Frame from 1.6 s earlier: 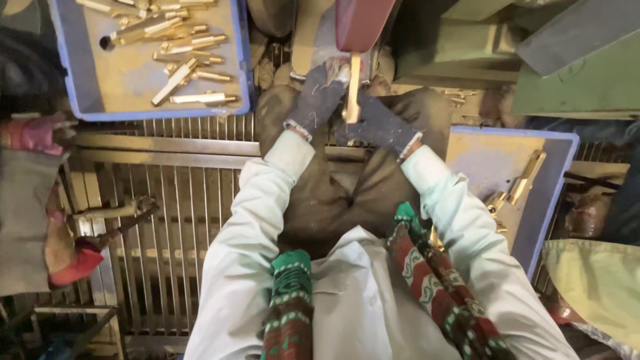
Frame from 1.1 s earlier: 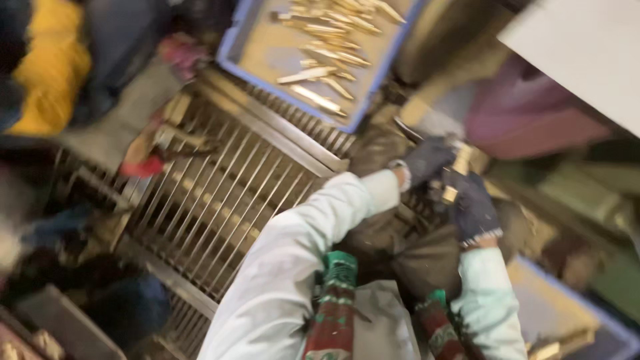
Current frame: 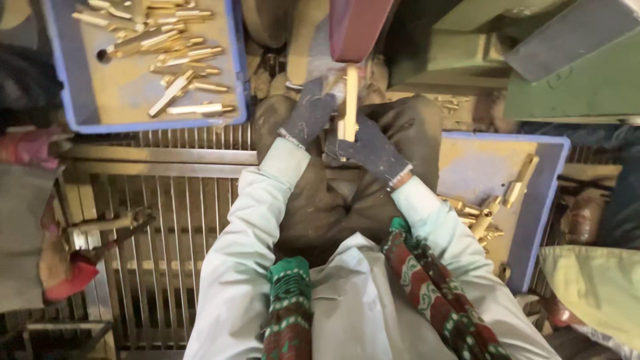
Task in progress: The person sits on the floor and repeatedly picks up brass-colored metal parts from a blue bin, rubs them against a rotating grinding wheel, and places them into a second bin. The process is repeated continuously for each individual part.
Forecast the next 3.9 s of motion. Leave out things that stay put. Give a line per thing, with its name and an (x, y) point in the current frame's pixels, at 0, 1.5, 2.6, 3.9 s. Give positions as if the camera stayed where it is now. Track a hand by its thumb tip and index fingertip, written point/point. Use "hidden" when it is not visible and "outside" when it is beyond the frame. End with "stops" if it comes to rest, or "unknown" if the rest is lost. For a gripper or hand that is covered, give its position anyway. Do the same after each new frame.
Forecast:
brass metal part: (350, 103) (126, 68) (83, 44) (83, 44)
brass metal part: hidden hidden (348, 81) (312, 56)
left hand: (348, 86)/(356, 76) (127, 103)/(137, 89) (305, 89)/(304, 67) (289, 34)/(288, 19)
right hand: (332, 147)/(336, 130) (458, 198)/(483, 200) (368, 89)/(375, 67) (321, 84)/(330, 68)

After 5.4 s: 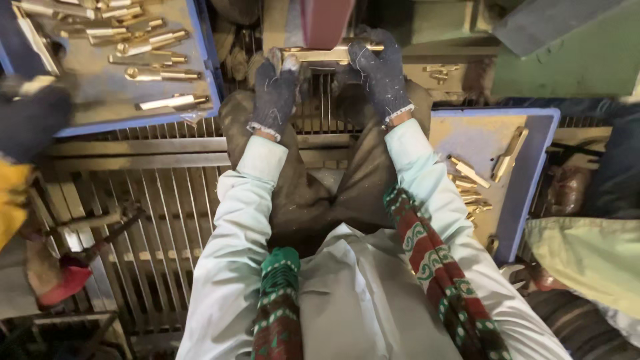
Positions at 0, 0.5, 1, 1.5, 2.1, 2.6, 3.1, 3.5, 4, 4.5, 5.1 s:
brass metal part: (330, 53) (338, 62) (366, 72) (363, 67) (356, 67) (351, 74) (373, 120) (360, 67) (357, 71) (332, 80) (336, 99)
left hand: (294, 62)/(293, 66) (302, 62)/(303, 63) (325, 80)/(325, 55) (332, 67)/(321, 65) (322, 69)/(317, 67) (317, 69)/(302, 67) (329, 121)/(329, 83) (318, 71)/(317, 54) (317, 75)/(312, 58) (325, 59)/(333, 53) (321, 73)/(326, 72)
right hand: (356, 52)/(365, 38) (357, 51)/(366, 44) (391, 80)/(399, 47) (390, 61)/(394, 56) (379, 60)/(387, 54) (374, 67)/(387, 52) (385, 140)/(413, 111) (386, 73)/(390, 64) (368, 78)/(375, 65) (326, 123)/(321, 97) (331, 97)/(323, 97)

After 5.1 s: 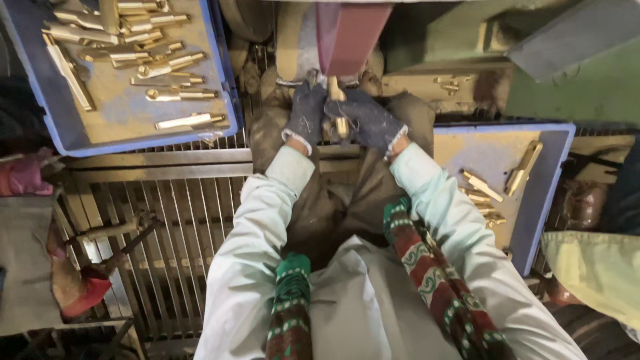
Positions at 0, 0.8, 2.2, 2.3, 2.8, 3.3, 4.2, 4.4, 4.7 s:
brass metal part: (482, 186) (482, 186) (493, 185) (495, 181) (515, 153) (351, 152) (330, 52) (333, 52) (340, 67)
left hand: (323, 76)/(328, 74) (333, 82)/(344, 70) (222, 46)/(222, 31) (249, 57)/(244, 43) (305, 121)/(314, 106) (290, 143)/(298, 124) (297, 59)/(295, 64) (307, 60)/(305, 63) (302, 76)/(304, 61)
right hand: (332, 104)/(324, 103) (326, 149)/(329, 126) (485, 188)/(501, 180) (484, 188)/(500, 177) (508, 165)/(516, 151) (365, 159)/(372, 126) (350, 45)/(362, 38) (357, 42)/(367, 42) (367, 78)/(373, 55)

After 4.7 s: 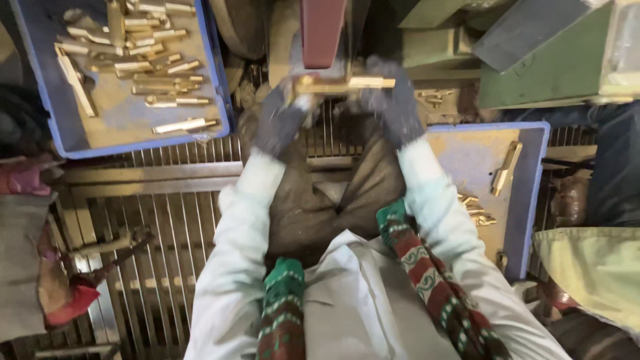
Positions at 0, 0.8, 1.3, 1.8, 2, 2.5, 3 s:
brass metal part: (345, 85) (312, 66) (313, 70) (343, 70) (338, 70) (338, 81) (345, 71)
left hand: (310, 94)/(311, 81) (294, 49)/(293, 51) (293, 55)/(290, 51) (298, 89)/(297, 70) (298, 81)/(296, 74) (307, 81)/(299, 81) (307, 87)/(306, 68)
right hand: (369, 95)/(374, 75) (321, 95)/(319, 101) (318, 99)/(321, 100) (364, 74)/(371, 60) (357, 71)/(367, 54) (361, 76)/(368, 66) (366, 78)/(374, 63)

